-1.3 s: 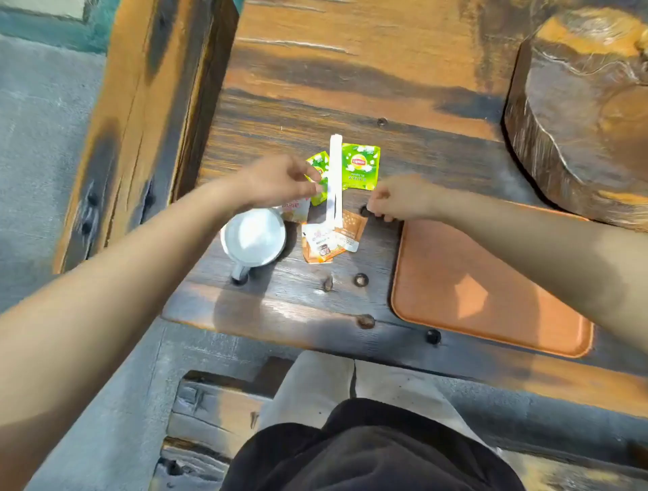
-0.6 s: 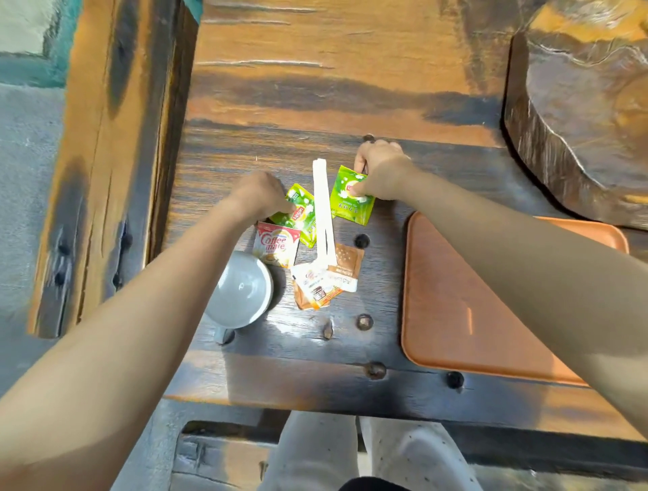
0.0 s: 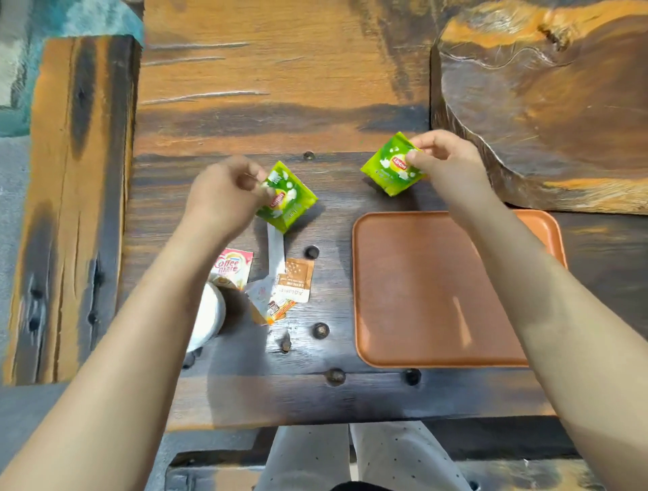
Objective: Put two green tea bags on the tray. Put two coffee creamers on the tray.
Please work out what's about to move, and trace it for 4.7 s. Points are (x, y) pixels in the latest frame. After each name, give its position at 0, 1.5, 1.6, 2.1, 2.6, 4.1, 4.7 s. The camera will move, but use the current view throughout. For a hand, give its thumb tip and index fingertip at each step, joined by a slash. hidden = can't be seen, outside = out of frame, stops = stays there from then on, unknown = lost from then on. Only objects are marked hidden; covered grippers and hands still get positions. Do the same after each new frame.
green Lipton tea bag: (285, 197) (393, 239) stops
green Lipton tea bag: (394, 164) (437, 242) stops
Coffee-mate creamer packet: (232, 268) (232, 268) (232, 268) (232, 268) (232, 268) (244, 252) (351, 263)
Coffee-mate creamer packet: (265, 297) (265, 297) (265, 297) (265, 297) (265, 297) hidden (404, 257)
left hand: (272, 190)/(268, 187) (404, 262)/(400, 239) (406, 259)/(402, 237) (403, 259)/(401, 235) (376, 244)/(372, 216) (232, 242)/(232, 240) (337, 257)/(339, 255)
right hand: (405, 153)/(407, 146) (438, 258)/(426, 238) (439, 257)/(426, 238) (434, 258)/(429, 238) (413, 247)/(405, 236) (273, 298)/(266, 294) (416, 259)/(426, 251)

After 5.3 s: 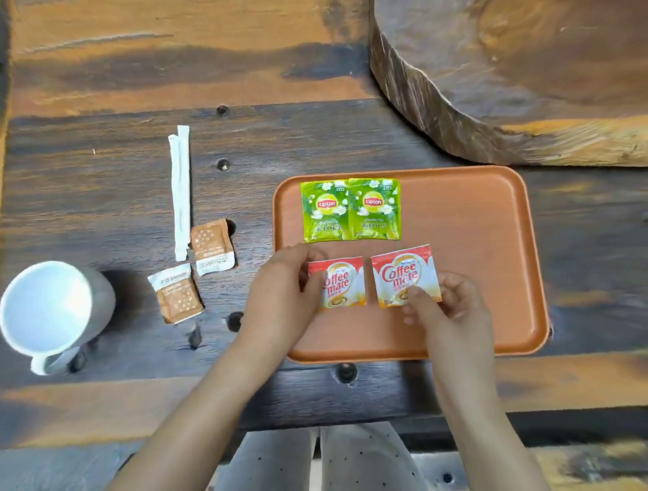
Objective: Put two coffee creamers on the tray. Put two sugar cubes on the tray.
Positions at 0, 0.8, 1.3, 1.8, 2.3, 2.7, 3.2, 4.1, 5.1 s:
Coffee-mate creamer packet: (338, 282) (338, 280) (334, 276) (334, 270) stops
Coffee-mate creamer packet: (405, 275) (387, 285) (380, 276) (379, 270) stops
brown sugar packet: (176, 294) (176, 294) (176, 294) (176, 294) (176, 294) (176, 294) (183, 302) (354, 334) (356, 327)
brown sugar packet: (213, 246) (213, 246) (213, 246) (213, 246) (213, 246) (213, 246) (201, 253) (428, 324) (416, 327)
left hand: (322, 271)/(326, 259) (330, 295)/(330, 271) (341, 296)/(340, 274) (339, 288)/(338, 266) (338, 288)/(336, 269) (194, 289)/(172, 261) (186, 314)/(168, 278) (344, 335)/(352, 309) (347, 340)/(348, 318)
right hand: (406, 283)/(423, 276) (405, 294)/(412, 272) (364, 298)/(374, 265) (366, 289)/(378, 256) (366, 286)/(378, 253) (269, 267)/(267, 241) (228, 246)/(206, 222) (421, 330)/(438, 307) (409, 334)/(425, 310)

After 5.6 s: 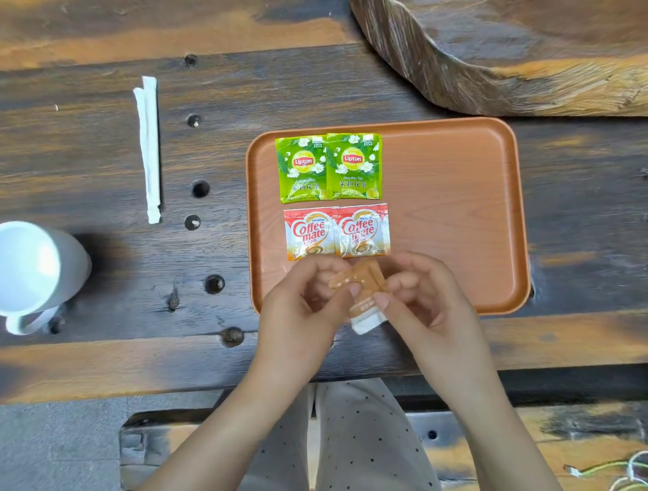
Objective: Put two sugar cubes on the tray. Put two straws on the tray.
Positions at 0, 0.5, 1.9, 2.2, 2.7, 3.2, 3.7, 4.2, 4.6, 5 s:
brown sugar packet: (334, 288) (334, 287) (333, 290) (320, 292) stops
brown sugar packet: (362, 295) (392, 287) (373, 284) stops
white paper-wrapped straw: (145, 156) (145, 156) (145, 156) (145, 156) (145, 156) (138, 137) (161, 138) (158, 126) (161, 111) (254, 86)
white paper-wrapped straw: (154, 145) (154, 145) (154, 145) (154, 145) (154, 145) (154, 145) (159, 121) (161, 112) (157, 87) (267, 70)
left hand: (356, 285)/(357, 272) (337, 302)/(323, 259) (340, 302)/(330, 266) (306, 283)/(305, 257) (306, 284)/(301, 254) (134, 180)/(126, 165) (144, 182)/(139, 170) (148, 172)/(151, 171) (164, 141)/(149, 123) (249, 93)/(244, 95)
right hand: (372, 298)/(386, 260) (407, 279)/(390, 268) (377, 283)/(385, 254) (411, 271)/(414, 246) (382, 253)/(377, 231) (236, 153)/(243, 143) (132, 113)/(167, 96) (150, 130)/(158, 133) (143, 74)/(143, 73) (255, 30)/(264, 56)

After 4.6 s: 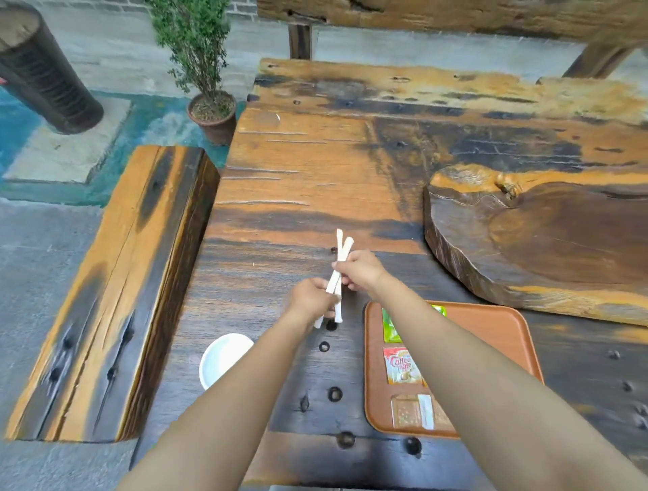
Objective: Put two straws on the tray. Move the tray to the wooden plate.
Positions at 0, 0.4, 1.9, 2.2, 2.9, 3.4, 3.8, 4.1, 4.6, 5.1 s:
white paper-wrapped straw: (333, 282) (411, 292) (510, 374) (513, 365) (524, 368) (533, 388) stops
white paper-wrapped straw: (339, 273) (425, 291) (552, 380) (553, 373) (563, 378) (588, 398) stops
orange plastic tray: (456, 368) (456, 368) (456, 368) (456, 368) (456, 368) (456, 368) (455, 367) (456, 368) (476, 374) (526, 344)
left hand: (337, 300)/(339, 293) (408, 295)/(416, 301) (489, 378)/(476, 363) (493, 391)/(487, 363) (493, 385)/(490, 364) (374, 368)/(359, 344) (367, 378)/(365, 357) (370, 380)/(366, 361) (384, 382)/(373, 359) (416, 335)/(414, 311)
right hand: (332, 266)/(341, 270) (413, 271)/(423, 286) (511, 364)/(515, 354) (513, 382)/(504, 361) (513, 380)/(504, 360) (550, 376)/(543, 373) (540, 383)/(543, 379) (542, 385)/(543, 381) (572, 402)/(565, 400) (642, 394)/(629, 380)

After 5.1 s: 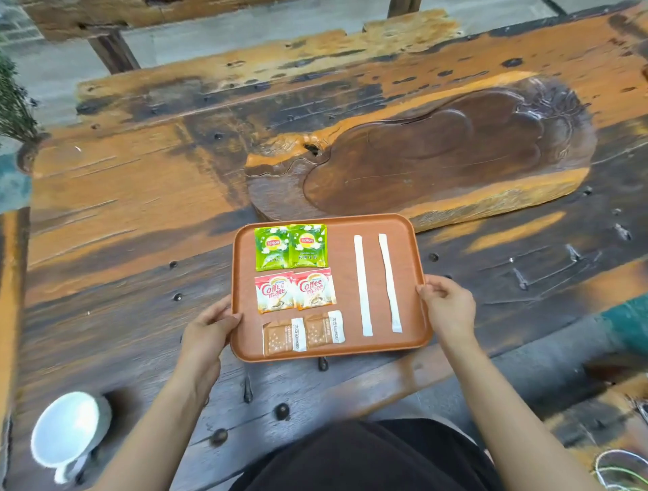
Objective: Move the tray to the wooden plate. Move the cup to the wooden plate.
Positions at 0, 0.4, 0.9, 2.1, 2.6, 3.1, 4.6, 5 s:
orange plastic tray: (329, 286) (374, 245) (412, 192) (408, 159) stops
white cup: (71, 429) (71, 429) (71, 429) (71, 429) (71, 429) (71, 429) (78, 420) (121, 392)
left hand: (240, 319)/(237, 296) (290, 279)/(285, 260) (342, 225)/(335, 211) (350, 191)/(340, 178) (354, 189)/(336, 178) (313, 238)/(304, 227) (80, 455)/(82, 457) (133, 419)/(136, 426)
right hand: (426, 287)/(418, 280) (459, 240)/(455, 233) (482, 181)/(478, 178) (472, 142)/(465, 142) (469, 140)/(469, 141) (418, 161)/(417, 160) (211, 364)/(203, 332) (244, 350)/(223, 333)

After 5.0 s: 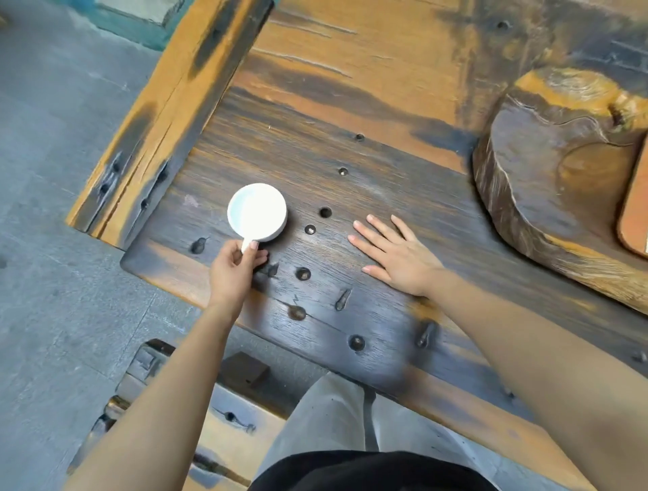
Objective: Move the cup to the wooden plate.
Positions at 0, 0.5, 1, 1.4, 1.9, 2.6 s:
white cup: (257, 213) (452, 194) outside outside outside outside
left hand: (254, 242)/(255, 250) (384, 219)/(388, 227) (543, 185)/(546, 194) (581, 163)/(584, 173) (569, 155)/(577, 158) (559, 149)/(559, 149)
right hand: (364, 265)/(356, 234) (459, 286)/(449, 260) (496, 303)/(499, 275) stops

